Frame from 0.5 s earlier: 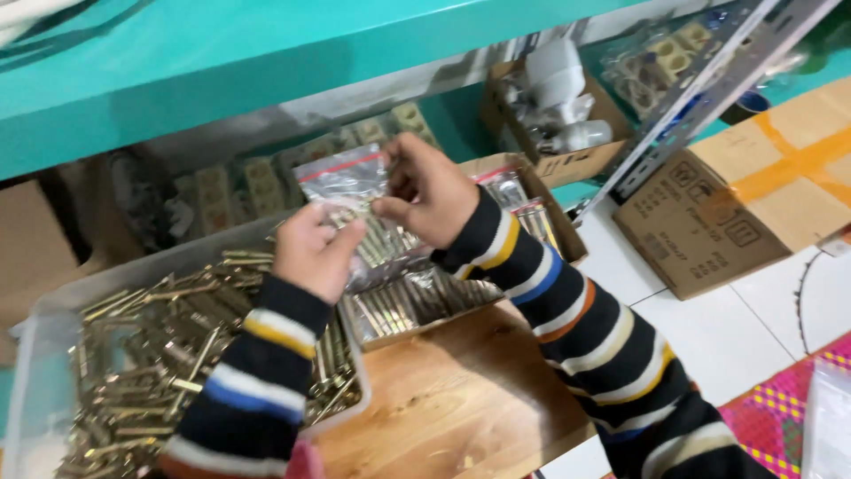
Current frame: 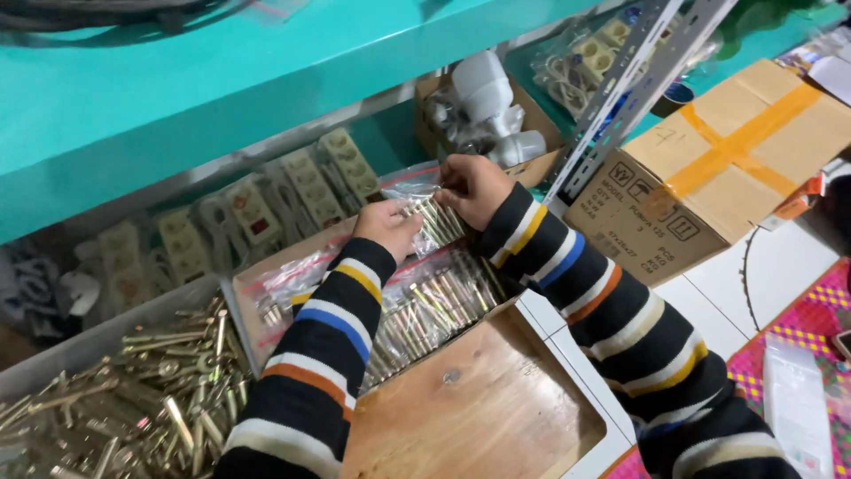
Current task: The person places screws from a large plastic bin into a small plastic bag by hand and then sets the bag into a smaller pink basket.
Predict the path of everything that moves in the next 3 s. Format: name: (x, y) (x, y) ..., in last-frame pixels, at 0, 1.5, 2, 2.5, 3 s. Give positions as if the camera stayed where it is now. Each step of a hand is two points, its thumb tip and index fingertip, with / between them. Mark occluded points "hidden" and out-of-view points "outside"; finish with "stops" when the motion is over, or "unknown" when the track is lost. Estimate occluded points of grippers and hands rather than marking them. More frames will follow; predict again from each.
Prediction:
small clear zip bag of screws: (424, 213) (434, 218) (431, 217) (401, 244) (375, 288)
left hand: (421, 216)/(411, 204) (432, 243)/(428, 211) (429, 242)/(426, 222) (378, 241)/(377, 241) outside
right hand: (435, 191)/(436, 180) (430, 212)/(428, 206) (435, 217)/(435, 213) (424, 219)/(432, 212) (230, 375)/(241, 367)

